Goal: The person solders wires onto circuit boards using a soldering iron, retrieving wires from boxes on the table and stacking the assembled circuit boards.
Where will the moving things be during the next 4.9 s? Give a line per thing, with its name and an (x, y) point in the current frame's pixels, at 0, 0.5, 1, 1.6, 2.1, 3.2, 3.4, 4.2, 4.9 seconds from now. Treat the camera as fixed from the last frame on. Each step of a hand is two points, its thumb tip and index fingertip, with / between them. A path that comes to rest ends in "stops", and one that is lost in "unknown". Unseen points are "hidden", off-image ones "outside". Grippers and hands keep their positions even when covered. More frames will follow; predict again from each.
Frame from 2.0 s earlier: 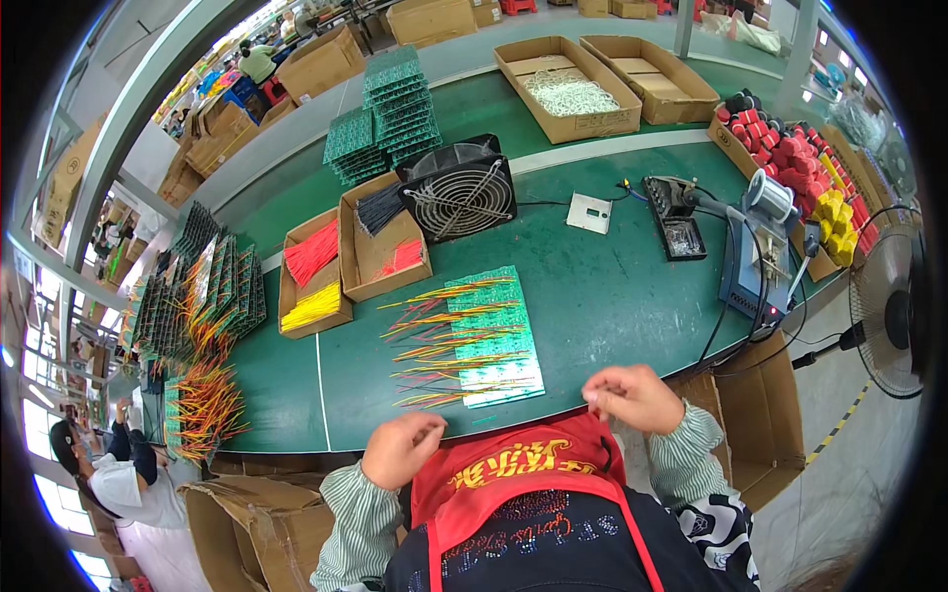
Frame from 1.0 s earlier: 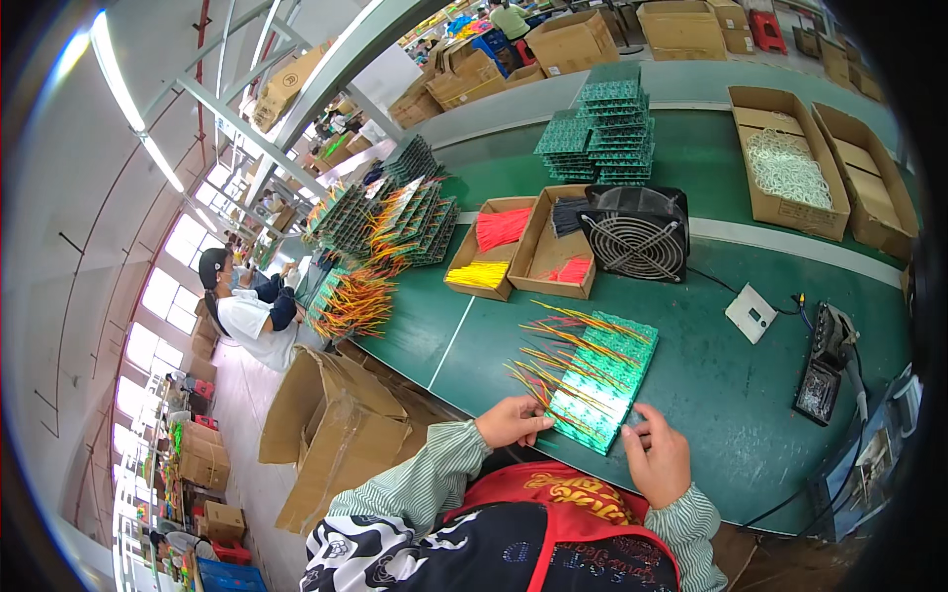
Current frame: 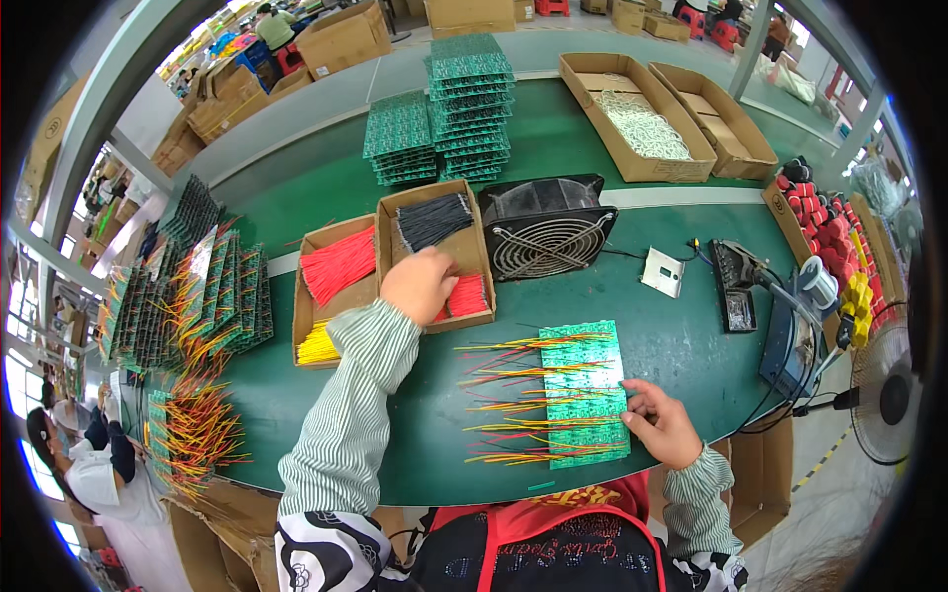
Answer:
gray soldering iron: (779, 290) (779, 290) (779, 290) (791, 298) (768, 365) (654, 375) (653, 374) (656, 369) (668, 372)
small bunch of red wires: hidden hidden hidden (438, 248) (432, 248) (517, 355) (515, 355) (513, 356) (539, 352)
left hand: (455, 279)/(448, 270) (465, 285)/(458, 278) (463, 275)/(461, 269) (447, 255)/(447, 253) (438, 256)/(436, 248) (528, 361)/(521, 357) (528, 362)/(521, 358) (526, 362)/(518, 359) (549, 358)/(544, 351)
right hand: (626, 418)/(627, 386) (693, 368)/(693, 345) (760, 277)/(760, 272) (777, 289)/(775, 288) (753, 366)/(762, 355) (618, 385)/(625, 372) (615, 384)/(622, 371) (625, 382)/(632, 369) (637, 381)/(644, 371)

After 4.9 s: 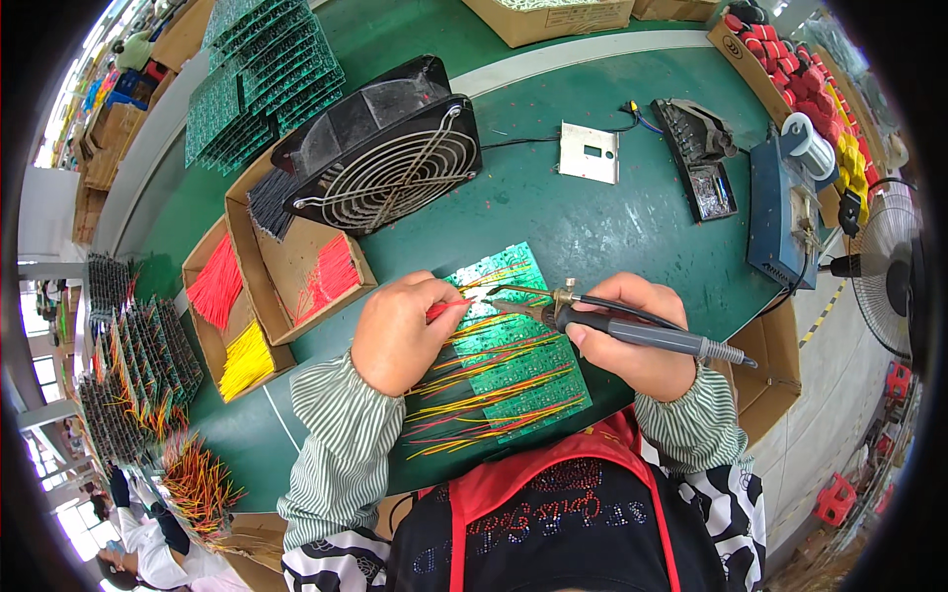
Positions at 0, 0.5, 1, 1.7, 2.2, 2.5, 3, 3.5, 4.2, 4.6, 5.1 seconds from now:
gray soldering iron: (615, 327) (622, 323) (632, 318) (656, 318) (656, 313) (660, 311) (633, 365) (596, 369) (625, 364) (619, 361) (642, 362)
small bunch of red wires: (444, 308) (444, 307) (472, 294) (472, 275) (493, 283) (492, 284) (440, 349) (431, 352) (465, 342) (457, 343) (458, 327)
left hand: (458, 311)/(451, 303) (458, 309)/(450, 306) (483, 298)/(475, 290) (470, 285)/(466, 277) (508, 286)/(498, 285) (508, 289)/(497, 281) (453, 350)/(446, 343) (449, 352)/(440, 346) (471, 346)/(465, 340) (473, 343)/(463, 338) (450, 334)/(448, 329)
right hand: (576, 332)/(585, 312) (585, 330)/(595, 307) (598, 324)/(607, 302) (623, 324)/(632, 303) (621, 314)/(629, 297) (627, 311)/(635, 294) (602, 368)/(613, 348) (559, 377)/(566, 354) (593, 370)/(604, 347) (583, 366)/(593, 347) (612, 368)/(622, 345)

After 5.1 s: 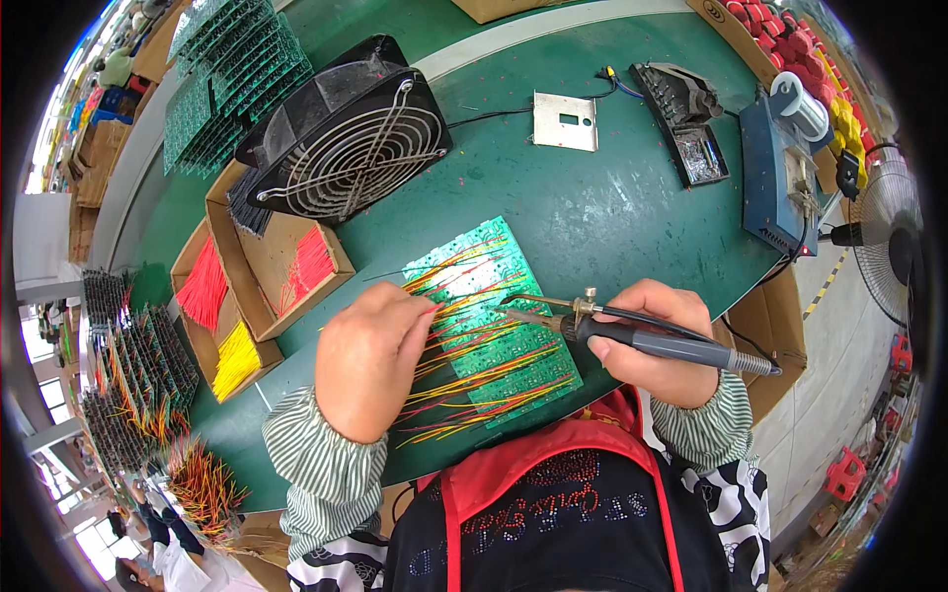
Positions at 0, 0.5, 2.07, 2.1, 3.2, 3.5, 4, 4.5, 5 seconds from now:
gray soldering iron: (633, 337) (641, 331) (673, 333) (669, 332) (663, 329) (658, 324) (672, 338) (606, 385) (600, 384)
small bunch of red wires: (436, 309) (467, 310) (372, 318) (368, 323) (483, 297) (480, 297) (485, 290) (427, 372) (425, 373)
left hand: (427, 317)/(425, 311) (482, 313)/(472, 312) (365, 332)/(364, 323) (357, 336)/(358, 328) (503, 298)/(489, 298) (499, 300)/(489, 294) (481, 303)/(471, 300) (445, 371)/(437, 368) (447, 370)/(438, 368)
right hand: (599, 345)/(610, 320) (605, 337)/(615, 314) (635, 339)/(643, 315) (634, 339)/(642, 315) (630, 335)/(638, 311) (622, 327)/(632, 305) (638, 343)/(649, 320) (568, 394)/(580, 374) (561, 390)/(573, 370)

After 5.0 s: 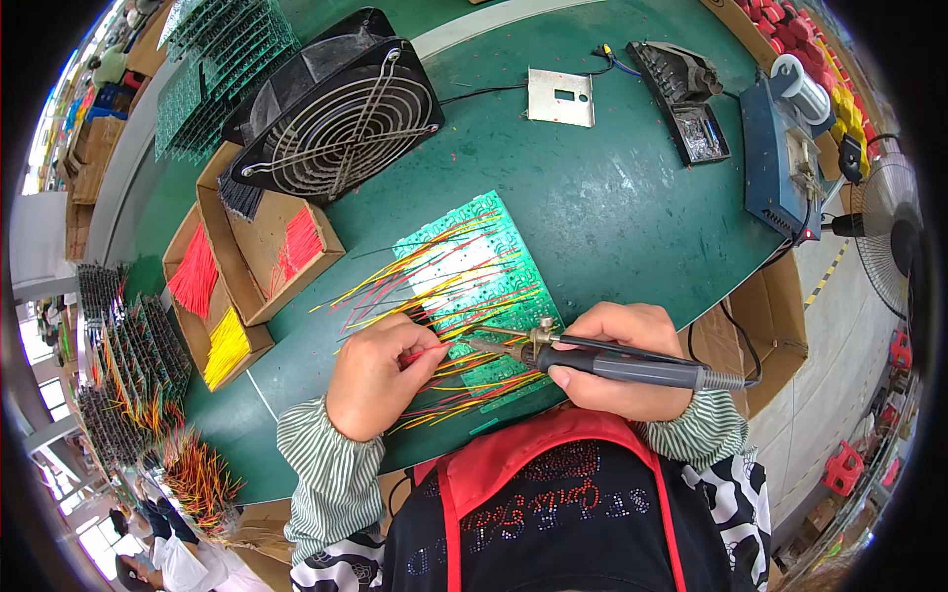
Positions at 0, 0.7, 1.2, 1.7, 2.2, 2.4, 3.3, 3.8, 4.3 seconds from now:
gray soldering iron: (600, 364) (624, 355) (639, 354) (657, 349) (653, 347) (664, 346) (681, 338) (662, 385) (615, 402)
small bunch of red wires: (416, 355) (449, 341) (459, 336) (491, 320) (490, 320) (491, 315) (511, 306) (472, 362) (449, 381)
left hand: (439, 352)/(430, 350) (464, 339)/(456, 334) (459, 342)/(454, 337) (490, 327)/(482, 322) (491, 328)/(479, 324) (483, 324)/(476, 320) (514, 311)/(507, 309) (465, 373)/(460, 366) (458, 382)/(453, 378)
right hand: (558, 370)/(571, 349) (585, 362)/(596, 341) (601, 361)/(614, 337) (619, 356)/(629, 331) (617, 352)/(628, 331) (628, 351)/(641, 328) (648, 345)/(659, 321) (627, 397)/(638, 375) (572, 411)/(587, 393)

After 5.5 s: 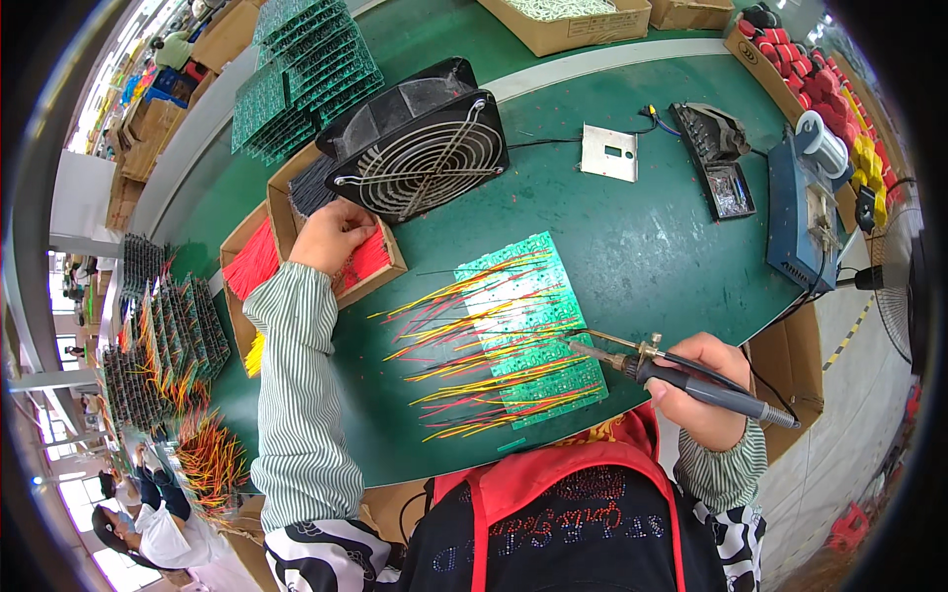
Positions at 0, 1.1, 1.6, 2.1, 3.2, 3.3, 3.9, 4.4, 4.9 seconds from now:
gray soldering iron: (681, 382) (692, 400) (663, 423) (654, 418) (681, 412) (683, 413) (702, 407) (708, 409) (650, 464)
small bunch of red wires: hidden (319, 224) (510, 389) (503, 390) (542, 377) (543, 377) (571, 365) (570, 365) (507, 424)
left hand: (369, 231)/(365, 221) (320, 234)/(320, 229) (518, 393)/(513, 386) (516, 391)/(508, 385) (544, 381)/(537, 376) (543, 380)/(536, 376) (568, 372)/(561, 367) (564, 374)/(558, 369) (507, 429)/(504, 423)
right hand: (653, 387)/(667, 365) (662, 403)/(676, 379) (630, 427)/(643, 408) (621, 422)/(633, 404) (649, 415)/(662, 397) (653, 414)/(665, 397) (674, 411)/(684, 393) (681, 413)/(691, 394) (620, 466)/(632, 451)

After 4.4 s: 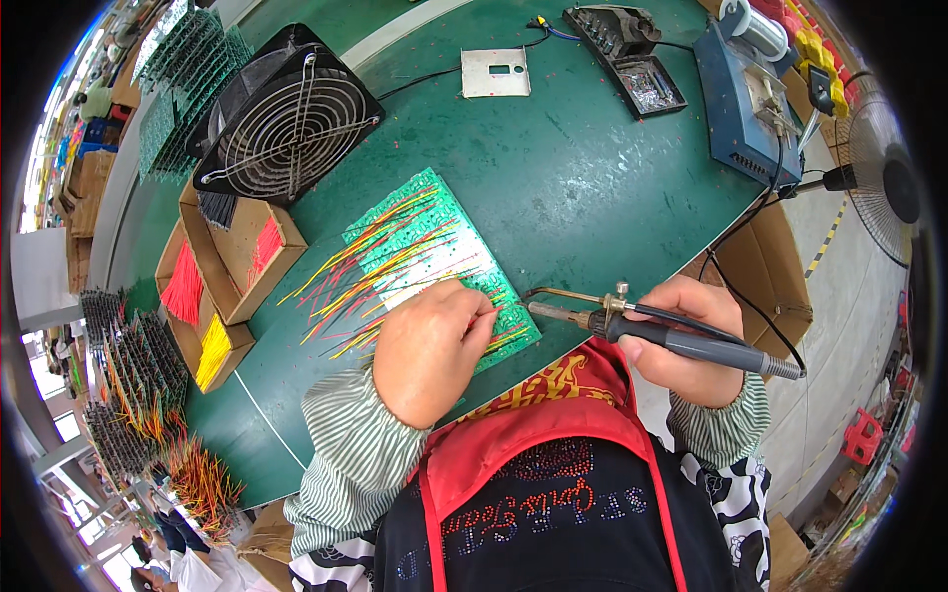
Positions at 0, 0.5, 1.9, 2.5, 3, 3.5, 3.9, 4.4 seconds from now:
gray soldering iron: (664, 336) (602, 412) (614, 397) (638, 396) (647, 387) (685, 378) (686, 389) (638, 398)
small bunch of red wires: (490, 309) (438, 387) (466, 372) (440, 362) (491, 362) (476, 350) (480, 363) (475, 368)
left hand: (485, 321)/(477, 316) (439, 392)/(434, 386) (461, 379)/(455, 375) (438, 376)/(437, 366) (485, 370)/(480, 364) (473, 363)/(467, 361) (477, 367)/(474, 364) (478, 368)/(475, 365)
right hand: (628, 345)/(638, 320) (565, 419)/(576, 399) (577, 405)/(586, 383) (601, 405)/(614, 381) (614, 394)/(622, 370) (646, 388)/(658, 360) (647, 394)/(663, 366) (603, 403)/(618, 381)

